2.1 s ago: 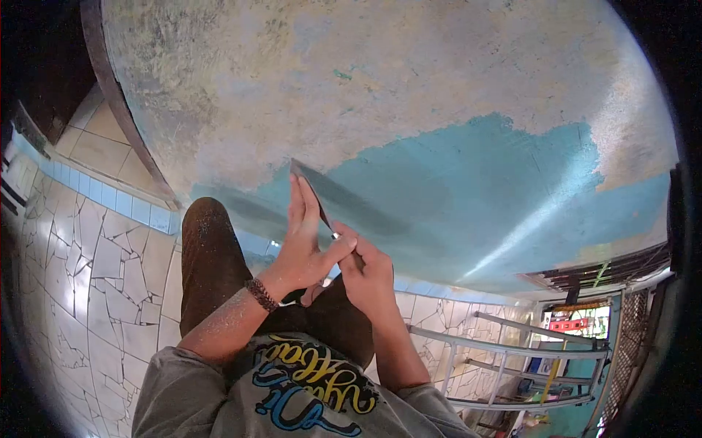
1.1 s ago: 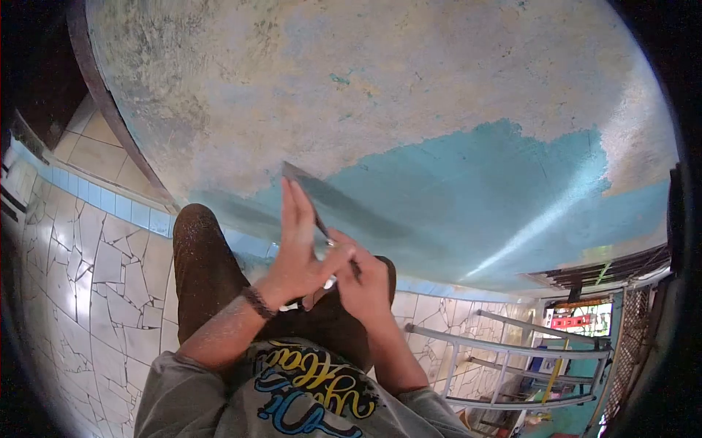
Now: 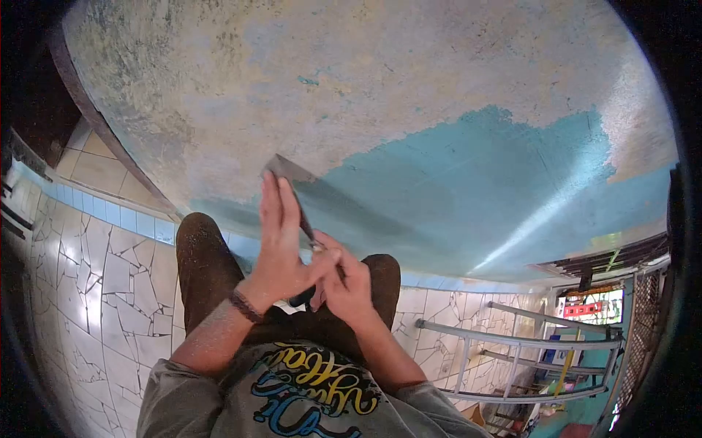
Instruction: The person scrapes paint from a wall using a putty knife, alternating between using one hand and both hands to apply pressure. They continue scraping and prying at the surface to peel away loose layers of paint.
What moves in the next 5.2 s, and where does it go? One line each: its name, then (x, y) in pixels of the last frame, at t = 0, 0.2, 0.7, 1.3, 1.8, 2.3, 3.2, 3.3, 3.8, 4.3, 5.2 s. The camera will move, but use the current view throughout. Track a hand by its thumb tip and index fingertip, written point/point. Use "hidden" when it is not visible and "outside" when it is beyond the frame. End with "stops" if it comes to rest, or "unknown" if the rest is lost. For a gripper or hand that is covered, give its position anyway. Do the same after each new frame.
putty knife with wooden handle: (306, 226) (307, 226) (327, 242) (343, 238) (341, 236) (339, 232) (325, 280) (330, 284) (363, 277) (362, 243) (328, 221)
left hand: (334, 249)/(282, 179) (337, 248)/(284, 180) (335, 249)/(301, 200) (353, 247)/(321, 199) (352, 244)/(318, 198) (348, 235)/(312, 193) (306, 153)/(251, 124) (346, 165)/(300, 131) (322, 192)/(282, 161) (302, 189)/(261, 160) (331, 228)/(294, 182)
right hand: (322, 260)/(318, 237) (321, 257)/(318, 235) (341, 281)/(343, 257) (356, 271)/(356, 248) (355, 274)/(357, 251) (363, 271)/(361, 244) (341, 303)/(341, 287) (345, 310)/(345, 292) (379, 306)/(381, 286) (374, 284)/(377, 258) (340, 258)/(342, 234)

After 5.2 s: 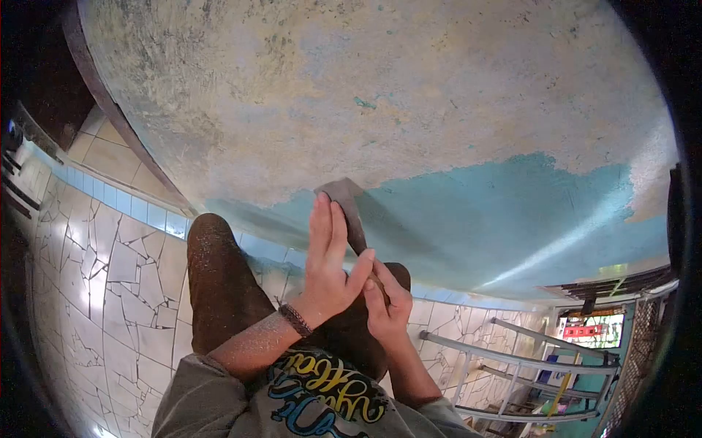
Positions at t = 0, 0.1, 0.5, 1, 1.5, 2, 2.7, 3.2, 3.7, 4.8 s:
putty knife with wooden handle: (358, 241) (350, 236) (360, 239) (339, 267) (436, 268) (480, 284) (654, 249) (629, 231) (637, 227) (630, 228)
left hand: (361, 249)/(327, 200) (360, 249)/(325, 199) (371, 254)/(341, 207) (339, 270)/(303, 223) (451, 263)/(448, 251) (456, 263)/(462, 272) (636, 240)/(663, 220) (622, 212)/(621, 218) (634, 209)/(631, 213) (626, 209)/(620, 216)
right hand: (366, 279)/(370, 254) (361, 278)/(365, 254) (366, 282)/(368, 258) (348, 302)/(337, 294) (415, 304)/(392, 283) (510, 314)/(517, 294) unknown

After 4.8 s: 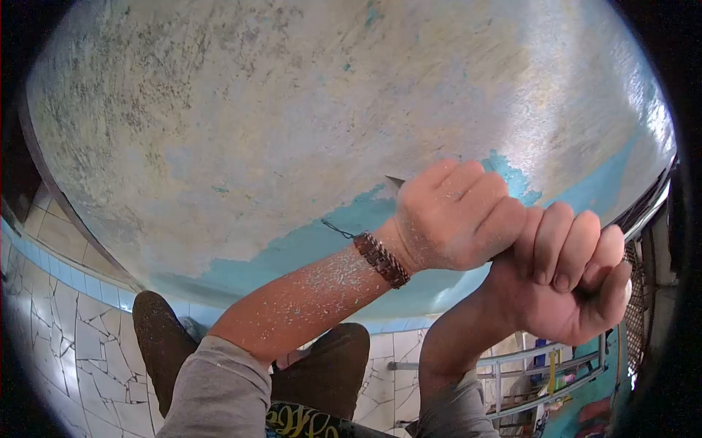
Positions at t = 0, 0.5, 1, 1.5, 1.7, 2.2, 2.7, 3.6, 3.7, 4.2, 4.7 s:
putty knife with wooden handle: (494, 224) (487, 252) (517, 240) (478, 246) (516, 244) (477, 255) (486, 259) (426, 267) (421, 269) (433, 267) (392, 277)
left hand: (497, 204)/(485, 215) (492, 219)/(482, 237) (499, 198)/(486, 222) (460, 217)/(453, 231) (498, 201)/(477, 223) (464, 211)/(451, 233) (467, 214)/(452, 237) (419, 220)/(406, 242) (414, 228)/(399, 251) (421, 223)/(406, 254) (391, 237)/(378, 260)
right hand: (620, 276)/(579, 286) (629, 355)/(576, 333) (653, 281)/(613, 309) (621, 281)/(578, 310) (637, 287)/(601, 314) (616, 295)/(572, 326) (619, 303)/(577, 325) (563, 303)/(522, 320) (554, 303)/(514, 322) (548, 335)/(505, 348) (515, 338)/(474, 347)

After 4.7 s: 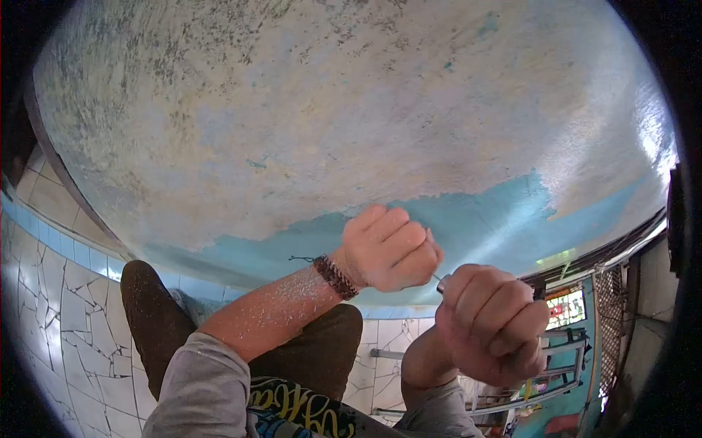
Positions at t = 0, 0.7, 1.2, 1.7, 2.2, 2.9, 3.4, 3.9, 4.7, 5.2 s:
putty knife with wooden handle: (435, 276) (434, 276) (446, 277) (502, 271) (488, 253) (448, 280) (417, 285) (392, 284) stops
left hand: (426, 234)/(414, 256) (423, 233)/(409, 255) (438, 236)/(420, 255) (484, 236)/(478, 245) (460, 230)/(460, 228) (435, 229)/(420, 256) (403, 241)/(393, 268) (386, 245)/(376, 268) (393, 243)/(390, 262) (384, 242)/(378, 261)
right hand: (549, 341)/(511, 347) (542, 336)/(502, 335) (554, 331)/(516, 336) (600, 338)/(569, 344) (615, 308)/(576, 317) (542, 341)/(510, 344) (512, 345)/(468, 339) (482, 339)/(440, 328) (494, 339)/(461, 345) (486, 351)/(446, 350)

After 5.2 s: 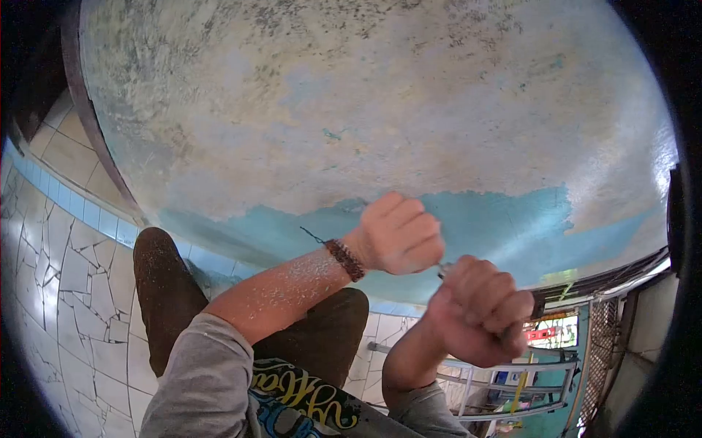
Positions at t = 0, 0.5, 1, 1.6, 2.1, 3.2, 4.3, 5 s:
putty knife with wooden handle: (440, 265) (394, 258) (400, 262) (433, 281) (440, 273) (408, 258) (391, 266) (394, 264)
left hand: (427, 228)/(421, 245) (391, 240)/(391, 243) (399, 235)/(393, 246) (446, 243)/(426, 264) (438, 234)/(423, 249) (406, 231)/(395, 247) (398, 229)/(383, 251) (395, 222)/(380, 250)
right hand: (522, 329)/(487, 328) (475, 308)/(444, 306) (479, 306)/(449, 310) (515, 339)/(474, 342) (516, 322)/(483, 325) (490, 301)/(453, 307) (465, 308)/(435, 313) (457, 308)/(429, 318)

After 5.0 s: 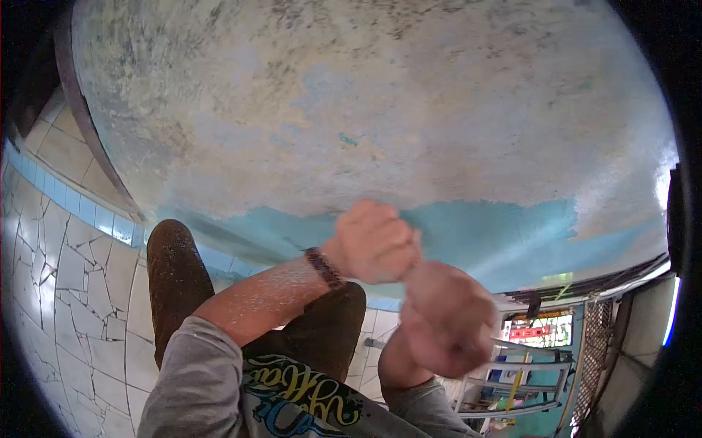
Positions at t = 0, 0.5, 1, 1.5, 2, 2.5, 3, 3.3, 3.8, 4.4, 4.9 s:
putty knife with wooden handle: (408, 275) (379, 272) (392, 293) (364, 271) (371, 283) (378, 275) (425, 301) (397, 289) (424, 301) (358, 313) (388, 320)
left hand: (407, 229)/(392, 257) (387, 237)/(375, 252) (397, 243)/(382, 265) (372, 236)/(358, 257) (375, 237)/(359, 259) (384, 244)/(373, 261) (428, 252)/(417, 270) (401, 251)/(391, 268) (425, 251)/(411, 271) (361, 292)/(356, 294) (368, 328)/(379, 311)
right hand: (475, 324)/(444, 332) (451, 309)/(424, 319) (448, 351)/(423, 351) (410, 310)/(392, 317) (406, 332)/(391, 330) (423, 308)/(404, 313) (477, 351)/(446, 346) (447, 334)/(427, 333) (479, 362)/(450, 358) (372, 331)/(365, 328) (406, 335)/(400, 318)

